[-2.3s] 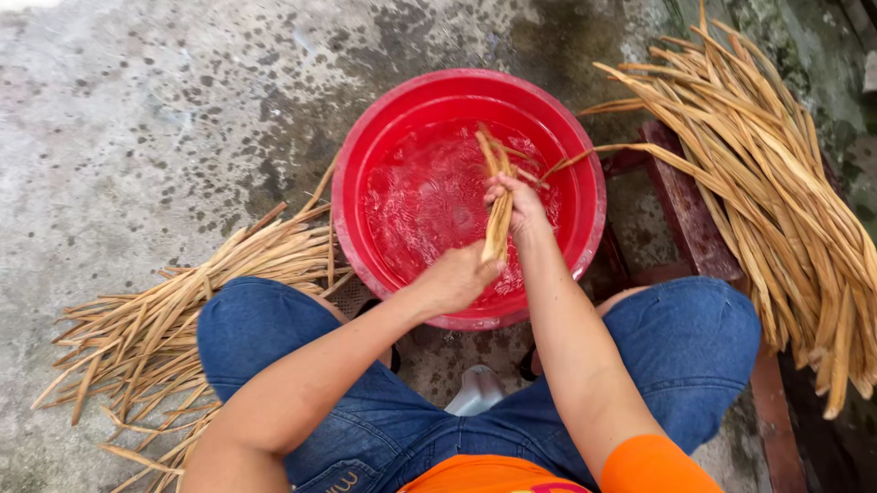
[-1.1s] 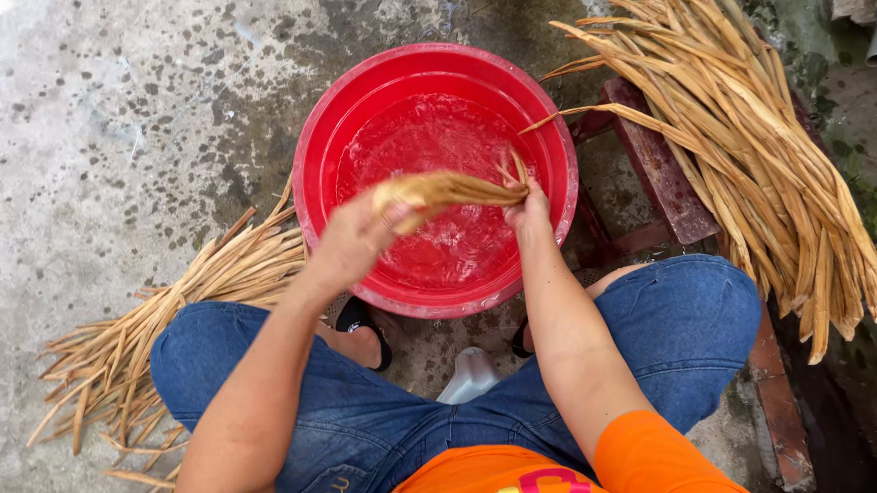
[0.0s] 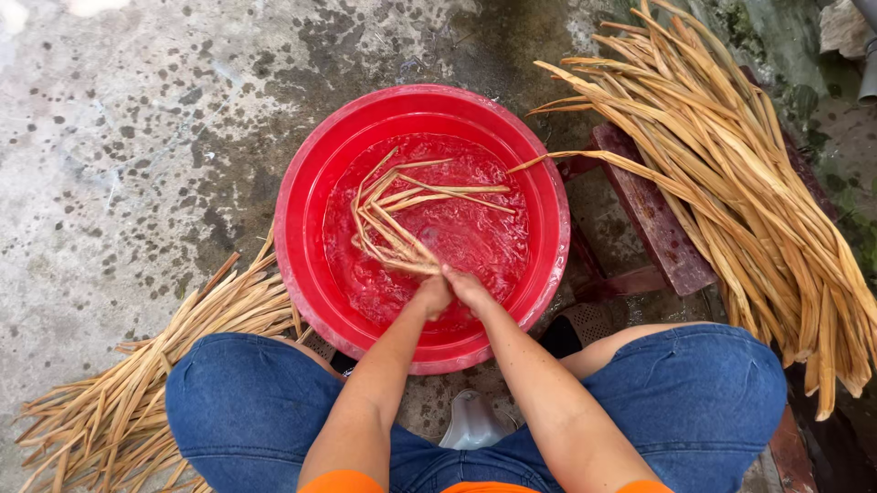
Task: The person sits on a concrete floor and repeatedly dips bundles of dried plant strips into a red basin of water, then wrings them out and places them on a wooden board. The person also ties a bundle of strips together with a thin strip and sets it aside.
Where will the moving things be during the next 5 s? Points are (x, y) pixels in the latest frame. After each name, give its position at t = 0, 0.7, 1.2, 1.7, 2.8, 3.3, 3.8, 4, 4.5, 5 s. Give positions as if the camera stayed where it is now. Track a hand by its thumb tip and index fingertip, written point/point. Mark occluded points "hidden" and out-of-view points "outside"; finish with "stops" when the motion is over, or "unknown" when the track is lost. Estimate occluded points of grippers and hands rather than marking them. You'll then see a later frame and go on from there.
bundle of dried plant strips: (391, 230) (424, 242) (416, 267) (523, 227) hidden hidden hidden hidden hidden hidden
bundle of dried plant strips: hidden hidden hidden hidden hidden (89, 384) (121, 349) (161, 375) (20, 389) (204, 256)
left hand: (449, 285)/(445, 286) (494, 264)/(503, 257) (419, 235)/(424, 245) (373, 162)/(377, 146) (86, 292)/(81, 281) (144, 388)/(89, 386) (147, 359)/(101, 331) (176, 371)/(153, 367) (54, 392)/(31, 387) (264, 274)/(286, 246)
right hand: (437, 257)/(442, 270) (488, 261)/(481, 251) (470, 318)/(461, 305) (717, 306)/(720, 265) unknown

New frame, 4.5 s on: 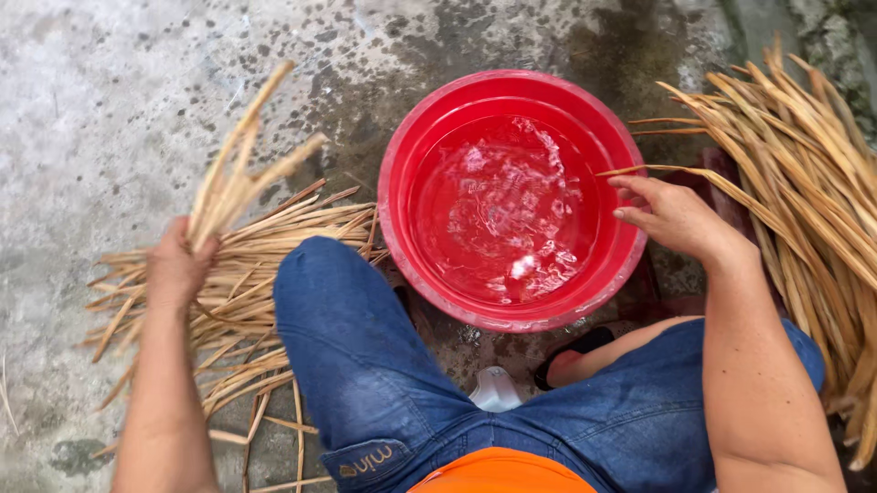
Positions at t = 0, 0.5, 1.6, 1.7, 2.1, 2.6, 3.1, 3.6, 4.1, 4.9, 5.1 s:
bundle of dried plant strips: (203, 226) (401, 152) (457, 236) (472, 243) (457, 253) (498, 234) (513, 167) (503, 158) (592, 170) (631, 169) (665, 150)
left hand: (223, 238)/(207, 229) (432, 186)/(456, 168) (455, 183)/(452, 149) (452, 187)/(450, 154) (464, 188)/(462, 155) (477, 230)/(477, 198) (524, 138)/(528, 148) (504, 98)/(511, 99) (575, 200)/(566, 218) (571, 221)/(571, 229) (560, 203)/(569, 181)
right hand: (619, 216)/(612, 180) (614, 234)/(613, 196) (467, 281)/(476, 248) (485, 284)/(505, 261) (471, 292)/(466, 286) (490, 268)/(488, 257) (498, 192)/(500, 164) (510, 186)/(504, 206) (602, 123)/(593, 114) (712, 81)/(699, 75) outside/(824, 50)

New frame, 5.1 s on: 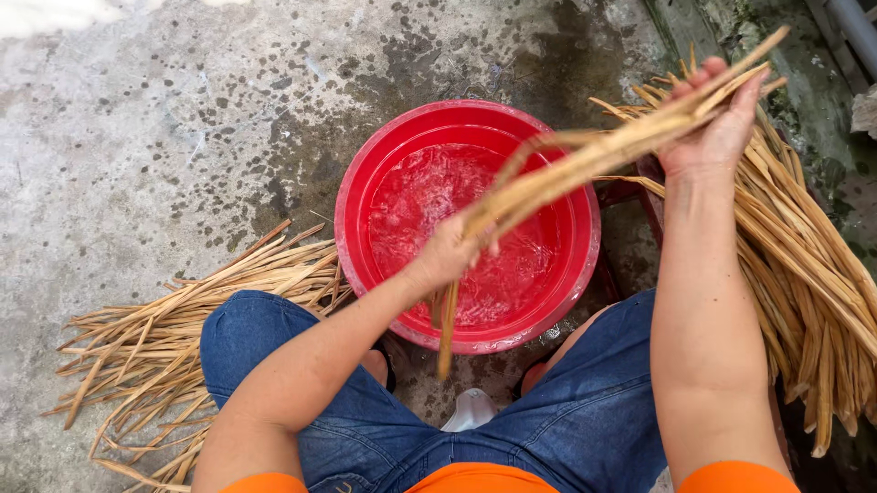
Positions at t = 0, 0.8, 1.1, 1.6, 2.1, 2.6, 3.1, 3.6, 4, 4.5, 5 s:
bundle of dried plant strips: (582, 164) (548, 167) (530, 165) (535, 170) (499, 171) (464, 164) (445, 154) (443, 141) (394, 115) (237, 128) (444, 154)
single dried plant strip: hidden hidden hidden hidden hidden hidden hidden hidden hidden (492, 130) (486, 184)
left hand: (493, 224)/(502, 201) (518, 215)/(524, 205) (517, 237)/(516, 212) (524, 224)/(516, 245) (498, 192)/(515, 195) (467, 157)/(480, 143) (466, 156)/(469, 144) (457, 143)/(467, 134) (424, 117)/(428, 100) (229, 102)/(243, 100) (459, 160)/(468, 163)
right hand: (776, 60)/(712, 59) (607, 86)/(557, 95) (530, 130)/(521, 123) (530, 130)/(516, 136) (510, 152)/(503, 151) (463, 197)/(462, 178) (452, 217)/(446, 202) (460, 194)/(453, 212) (453, 212)/(450, 200) (633, 169)/(625, 170) (495, 200)/(479, 200)

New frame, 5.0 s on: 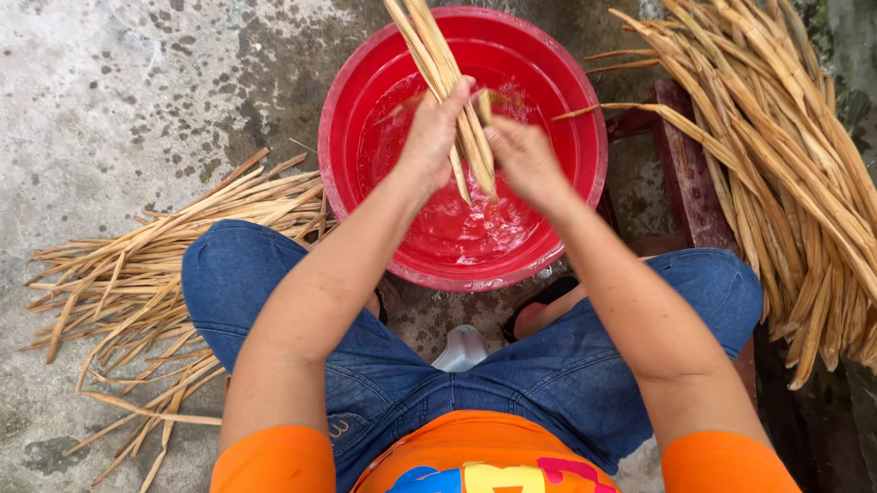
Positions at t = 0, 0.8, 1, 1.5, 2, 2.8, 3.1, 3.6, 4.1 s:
bundle of dried plant strips: (438, 68) (480, 88) (453, 102) (369, 75) (447, 93) (423, 112) (421, 76) (470, 100) (426, 82)
left hand: (456, 77)/(466, 81) (492, 97)/(488, 109) (478, 98)/(471, 91) outside (361, 108)/(347, 70) (333, 126)/(328, 96) (336, 125)/(328, 93) (325, 125)/(320, 96) (315, 117)/(312, 86)
right hand: (494, 126)/(477, 126) (465, 142)/(462, 154) (452, 148)/(455, 179) (456, 210)/(445, 196) (492, 179)/(501, 165) (423, 204)/(428, 213) (435, 130)/(434, 139) (452, 140)/(441, 144) (392, 168)/(395, 176)

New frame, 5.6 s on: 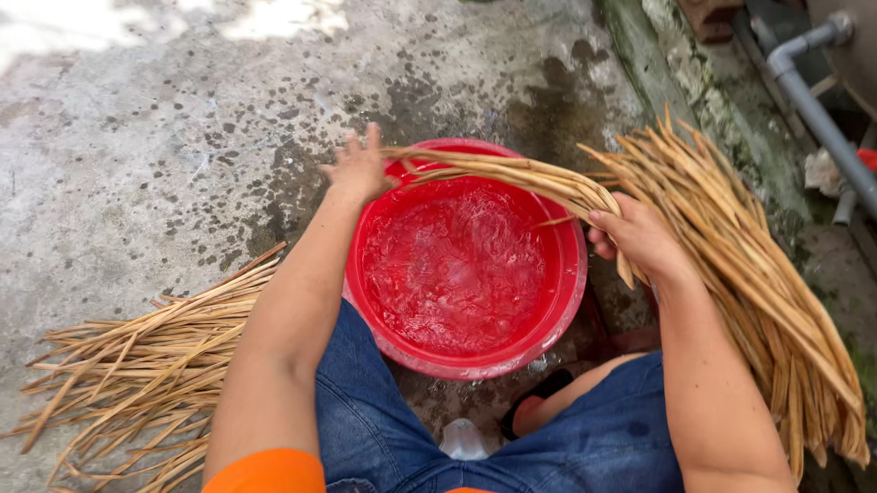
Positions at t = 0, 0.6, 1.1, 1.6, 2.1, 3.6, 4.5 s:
bundle of dried plant strips: (514, 170) (421, 195) (451, 175) (456, 205) (394, 221) (469, 209) (468, 222)
left hand: (408, 174)/(390, 126) (416, 142)/(417, 135) (318, 101)/(316, 119) (467, 171)/(467, 168) (303, 107)/(314, 111) (399, 200)/(385, 171) (456, 266)/(471, 192)
right hand: (585, 215)/(582, 219) (453, 268)/(465, 257) (524, 246)/(515, 231) (456, 257)/(455, 246) (491, 314)/(487, 301) (517, 271)/(519, 256) (481, 261)/(488, 248)

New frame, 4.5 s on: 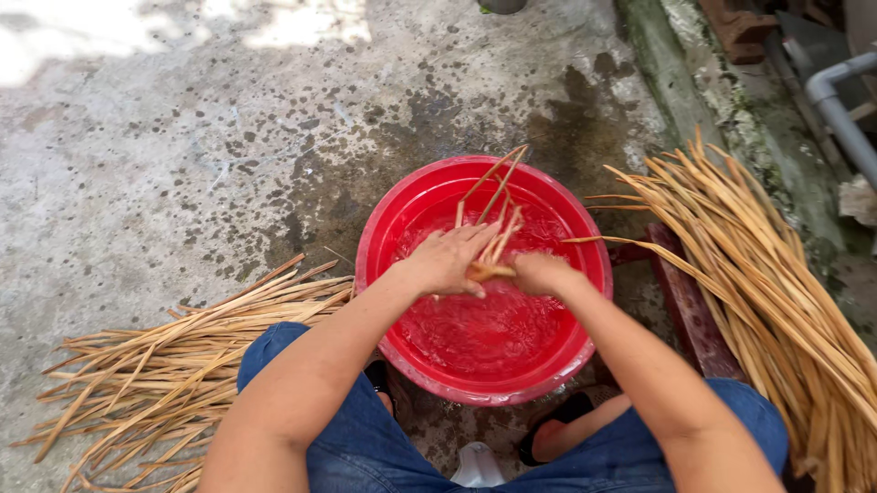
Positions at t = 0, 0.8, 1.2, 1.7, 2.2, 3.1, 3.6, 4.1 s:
bundle of dried plant strips: (493, 246) (561, 203) (465, 250) (464, 268) (479, 242) (534, 221) (528, 257) (509, 249)
left hand: (483, 294)/(500, 219) (433, 195)/(434, 178) (442, 227)/(431, 180) (442, 267)/(445, 232) (491, 287)/(523, 227) (439, 203)/(445, 193) (488, 279)/(507, 198) (479, 241)/(487, 232)
right hand: (504, 286)/(511, 271) (698, 257)/(697, 262) (542, 281)/(537, 273) (481, 335)/(484, 331) (492, 271)/(497, 271) (654, 267)/(646, 269) (594, 278)/(597, 276) (585, 298)/(577, 282)

